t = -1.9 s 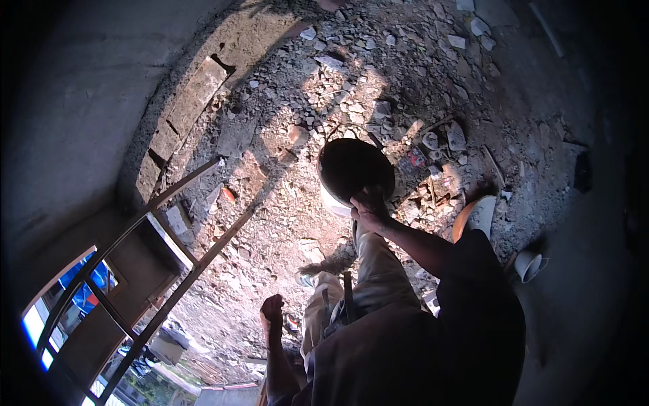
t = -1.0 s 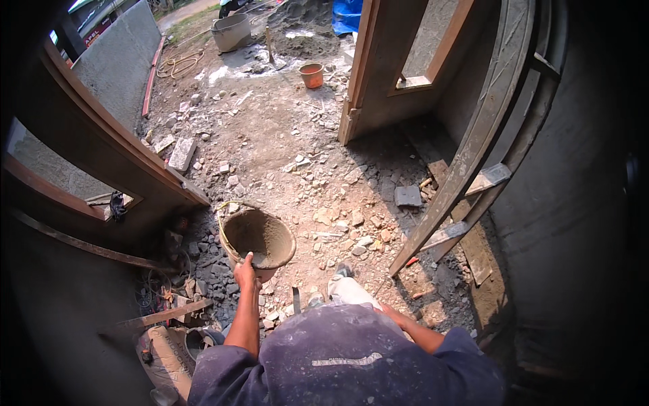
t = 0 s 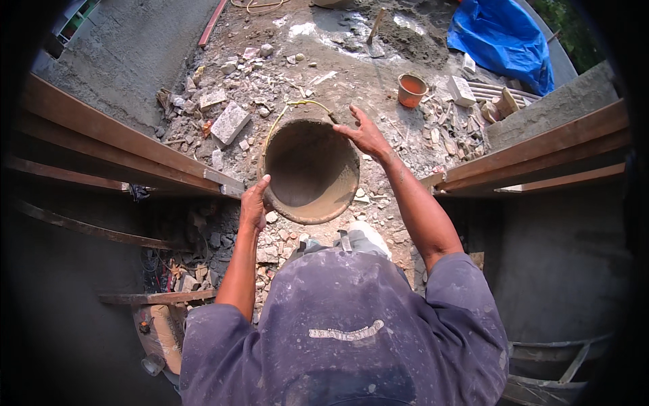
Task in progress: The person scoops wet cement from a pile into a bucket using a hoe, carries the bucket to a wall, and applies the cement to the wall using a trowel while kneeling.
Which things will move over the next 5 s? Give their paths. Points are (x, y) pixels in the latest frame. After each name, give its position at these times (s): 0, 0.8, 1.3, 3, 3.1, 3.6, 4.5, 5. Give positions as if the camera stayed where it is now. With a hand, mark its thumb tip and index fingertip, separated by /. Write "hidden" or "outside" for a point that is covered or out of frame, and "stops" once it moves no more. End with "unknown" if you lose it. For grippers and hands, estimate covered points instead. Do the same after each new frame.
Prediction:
cement-coated bucket with yellow handle: (310, 171) (362, 54) (389, 48) (380, 30) (391, 32) (414, 46) (412, 40) (412, 40)
hoe with wooden handle: (375, 28) (375, 28) (375, 28) (375, 28) (375, 28) (372, 24) (360, 23) (367, 14)
left hand: (265, 179)/(273, 179) (312, 62)/(308, 71) (297, 51)/(294, 56) outside outside (378, 16)/(371, 18) (357, 5)/(355, 6) outside
right hand: (336, 128)/(354, 108) (369, 39)/(371, 42) (396, 39)/(394, 46) (400, 33)/(394, 41) (402, 36)/(397, 41) (416, 46)/(415, 47) (367, 17)/(360, 21) (365, 2)/(364, 4)

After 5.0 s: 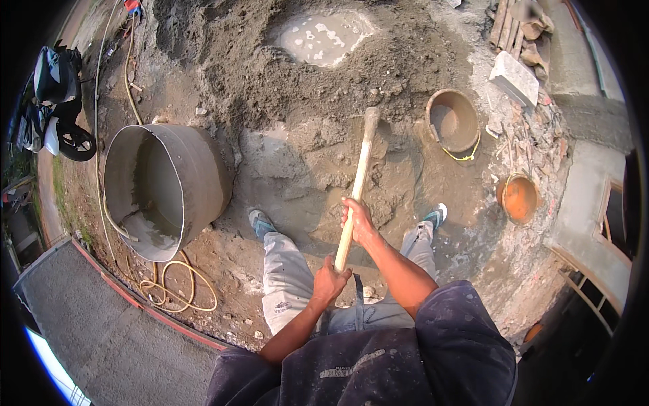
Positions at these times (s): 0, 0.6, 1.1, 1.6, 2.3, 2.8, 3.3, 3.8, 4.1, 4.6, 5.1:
hoe with wooden handle: (358, 188) (351, 213) (300, 174) (365, 206) (340, 272) (361, 252) (463, 234) (436, 164) (449, 175) (354, 278) (315, 244)
left hand: (347, 271)/(334, 259) (358, 294)/(352, 293) (342, 230)/(340, 230) (347, 289)/(333, 280) (342, 259)/(339, 256) (382, 268)/(379, 264) (507, 309)/(512, 293) (395, 217)/(383, 196) (398, 237)/(389, 214) (351, 309)/(349, 291) (309, 244)/(308, 239)
right hand: (344, 200)/(346, 203) (341, 230)/(344, 232) (294, 180)/(300, 180) (361, 202)/(360, 205) (348, 270)/(349, 272) (365, 229)/(365, 234) (460, 201)/(460, 206) (449, 145)/(449, 146) (463, 158)/(463, 157) (362, 253)/(361, 256) (328, 230)/(329, 233)

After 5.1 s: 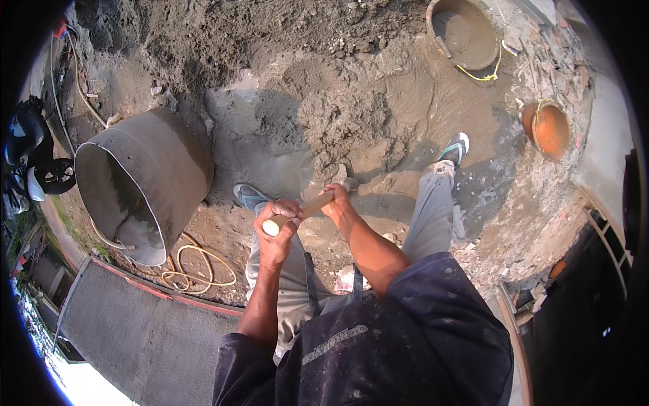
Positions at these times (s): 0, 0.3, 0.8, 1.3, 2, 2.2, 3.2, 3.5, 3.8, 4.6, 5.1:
hoe with wooden handle: (313, 206) (335, 201) (481, 189) (466, 94) (421, 186) (437, 157) (521, 187) (473, 117) (486, 125) (382, 216) (474, 214)
left hand: (295, 221)/(292, 216) (349, 261)/(345, 257) (506, 375)/(525, 306) (386, 169)/(371, 141) (375, 258)/(370, 234) (400, 196)/(397, 174) (547, 302)/(544, 239) (387, 207)/(384, 178) (403, 203)/(399, 175) (363, 255)/(356, 237) (509, 322)/(503, 253)
right hand: (330, 183)/(332, 186) (335, 164)/(337, 170) (464, 122)/(465, 128) (473, 69)/(474, 71) (430, 155)/(430, 159) (453, 128)/(452, 132) (499, 119)/(497, 124) (481, 92)/(480, 95) (498, 104)/(500, 102) (390, 191)/(391, 193) (448, 154)/(449, 157)

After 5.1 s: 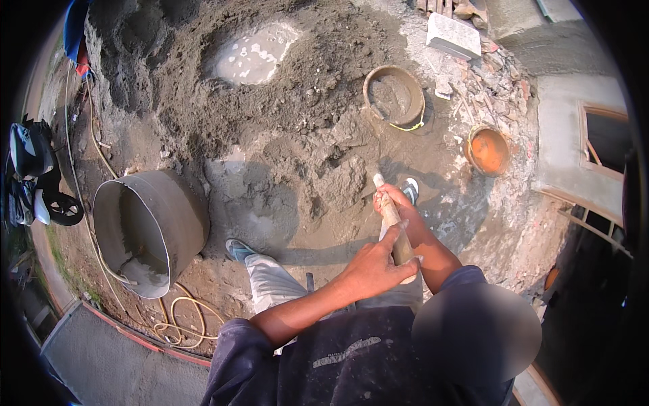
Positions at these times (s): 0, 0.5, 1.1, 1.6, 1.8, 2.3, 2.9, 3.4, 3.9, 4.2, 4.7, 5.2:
cement-coated bucket with yellow handle: (393, 96) (393, 96) (393, 96) (393, 96) (393, 95) (447, 123) (488, 266) (471, 328) (474, 331) (495, 321) (497, 309) (530, 303)
hoe with wooden handle: (391, 218) (384, 154) (347, 204) (347, 193) (356, 186) (361, 184) (384, 196) (405, 209) hidden hidden hidden hidden
left hand: (414, 264)/(399, 225) (337, 238)/(330, 219) (313, 269)/(304, 250) (340, 223)/(327, 214) (356, 207)/(343, 200) (355, 205)/(344, 201) (366, 203)/(356, 196) (400, 183)/(389, 180) (573, 153)/(570, 149) (592, 238)/(592, 233) (612, 244)/(610, 243) (613, 234)/(611, 222)
right hand: (378, 189)/(379, 191) (387, 140)/(390, 140) (344, 182)/(344, 186) (400, 128)/(402, 137) (403, 117)/(397, 122) (456, 134)/(456, 143) (492, 268)/(485, 272) (470, 340)/(462, 337) (474, 335)/(470, 328) (496, 323)/(494, 314) (483, 330)/(485, 317) (522, 323)/(522, 314)

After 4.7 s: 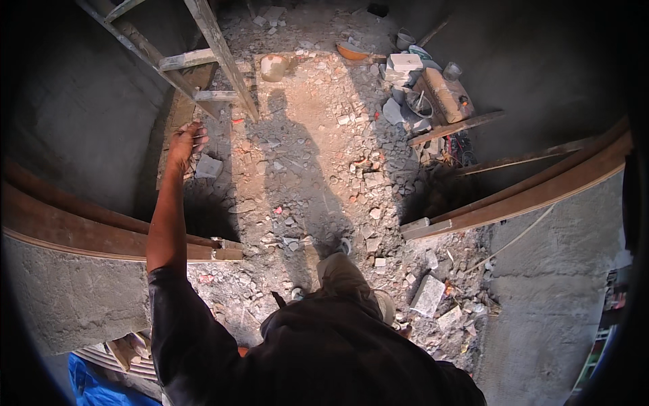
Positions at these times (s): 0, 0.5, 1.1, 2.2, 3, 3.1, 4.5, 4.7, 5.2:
cement-coated bucket with yellow handle: (383, 307) (381, 230) (373, 116) (279, 37) outside outside outside outside outside
left hand: (197, 123)/(200, 126) (200, 63)/(188, 76) (209, 52)/(207, 67) (247, 76)/(251, 82) (202, 1)/(195, 4) outside/(191, 0) (166, 11)/(154, 17) (164, 15)/(151, 22) (165, 6)/(150, 14)
right hand: (404, 327)/(389, 329) (410, 246)/(396, 249) (399, 120)/(392, 127) (280, 40)/(282, 43) outside outside outside outside unknown

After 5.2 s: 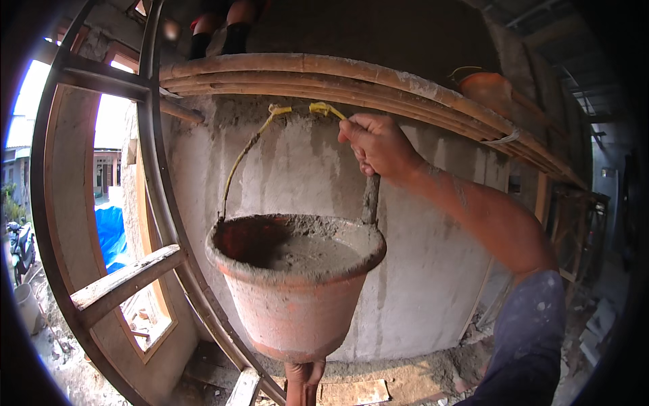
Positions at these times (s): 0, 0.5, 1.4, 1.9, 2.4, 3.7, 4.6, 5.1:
cement-coated bucket with yellow handle: (295, 284) (287, 187) (294, 93) (309, 82) hidden hidden hidden hidden
left hand: (294, 345)/(296, 324) (273, 270)/(295, 240) (272, 176)/(291, 154) (266, 72)/(289, 67) (272, 284)/(261, 256) unknown
right hand: (343, 125)/(345, 144) (329, 34)/(334, 47) outside/(342, 3) (345, 22)/(350, 25) (504, 282)/(500, 266) outside unknown

